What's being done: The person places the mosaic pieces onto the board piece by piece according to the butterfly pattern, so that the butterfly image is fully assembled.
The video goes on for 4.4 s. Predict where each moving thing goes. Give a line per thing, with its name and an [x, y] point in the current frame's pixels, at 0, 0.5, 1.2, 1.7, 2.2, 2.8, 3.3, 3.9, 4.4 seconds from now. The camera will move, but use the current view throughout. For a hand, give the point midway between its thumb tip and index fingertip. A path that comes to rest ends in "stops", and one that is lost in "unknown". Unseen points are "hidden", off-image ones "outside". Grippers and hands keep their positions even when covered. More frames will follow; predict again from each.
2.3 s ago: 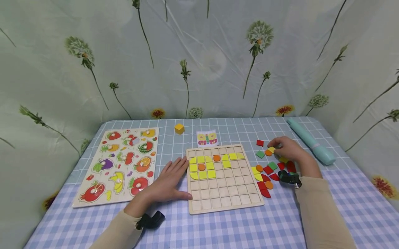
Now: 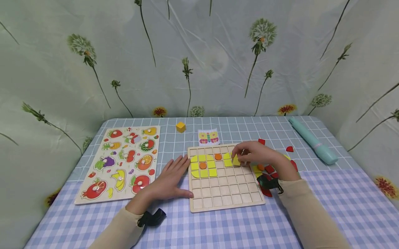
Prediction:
yellow square mosaic tile: [236, 161] [231, 168] stops
yellow square mosaic tile: [256, 169] [256, 169] [256, 169] [256, 169] [256, 169] [256, 169] [257, 168] [258, 161] [251, 160]
right hand: [234, 160] [230, 166] [228, 168] [236, 160] [249, 155] [255, 166] [256, 170] [256, 162] [250, 159]

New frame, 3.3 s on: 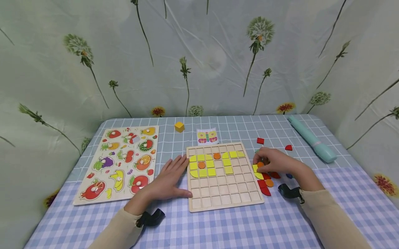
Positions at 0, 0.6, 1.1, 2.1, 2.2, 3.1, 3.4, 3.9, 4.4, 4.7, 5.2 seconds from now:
yellow square mosaic tile: [256, 167] [257, 160] [250, 159] [238, 169] stops
yellow square mosaic tile: [285, 157] [285, 157] [285, 157] [285, 157] [285, 157] hidden hidden [283, 156] [281, 155] [278, 154] [265, 151]
right hand: [255, 169] [255, 161] [249, 158] [236, 168] [237, 168] [257, 155] [266, 153] [278, 156] [277, 159] [275, 157] [264, 151]

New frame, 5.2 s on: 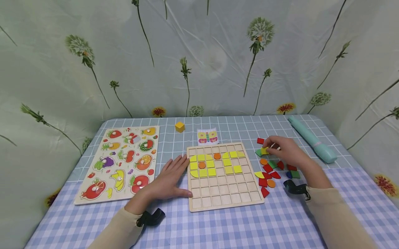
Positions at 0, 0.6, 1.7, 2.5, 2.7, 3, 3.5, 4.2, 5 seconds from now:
yellow square mosaic tile: [265, 151] [249, 161] [244, 163] stops
right hand: [264, 151] [249, 160] [243, 162] [242, 163] [242, 162] [243, 163] [254, 171] [259, 175] [255, 171]

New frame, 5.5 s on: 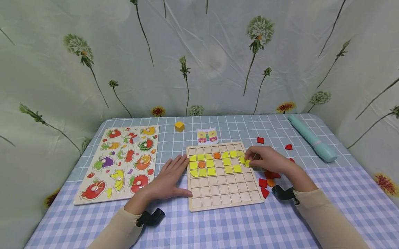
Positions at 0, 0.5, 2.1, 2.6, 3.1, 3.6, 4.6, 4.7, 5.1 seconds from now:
orange round mosaic tile: hidden hidden [263, 160] [259, 159] [247, 156] [237, 160] stops
right hand: [246, 163] [242, 168] [259, 162] [254, 161] [243, 156] [235, 160] [239, 153] [241, 152] [248, 149]

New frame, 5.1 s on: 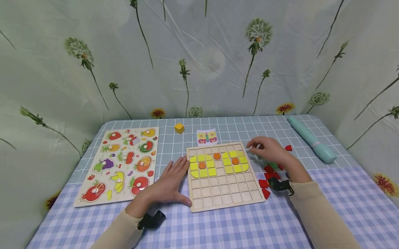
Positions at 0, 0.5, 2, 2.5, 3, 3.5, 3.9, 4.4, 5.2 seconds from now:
green square mosaic tile: [258, 153] [258, 153] [234, 151] [224, 160] [219, 162] stops
right hand: [248, 150] [258, 152] [231, 154] [220, 162] [216, 165] [219, 166] [229, 159] [251, 156] [269, 165]

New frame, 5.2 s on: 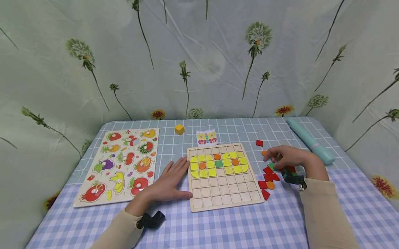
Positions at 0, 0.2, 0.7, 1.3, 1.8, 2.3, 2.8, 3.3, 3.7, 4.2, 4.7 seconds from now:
green square mosaic tile: [272, 165] [269, 164] [263, 160] [251, 152] [239, 154] [228, 160] [221, 166] [221, 170] stops
right hand: [268, 166] [267, 166] [261, 162] [249, 152] [237, 153] [226, 162] [220, 169] [220, 172] [219, 172] [231, 166] [255, 166]

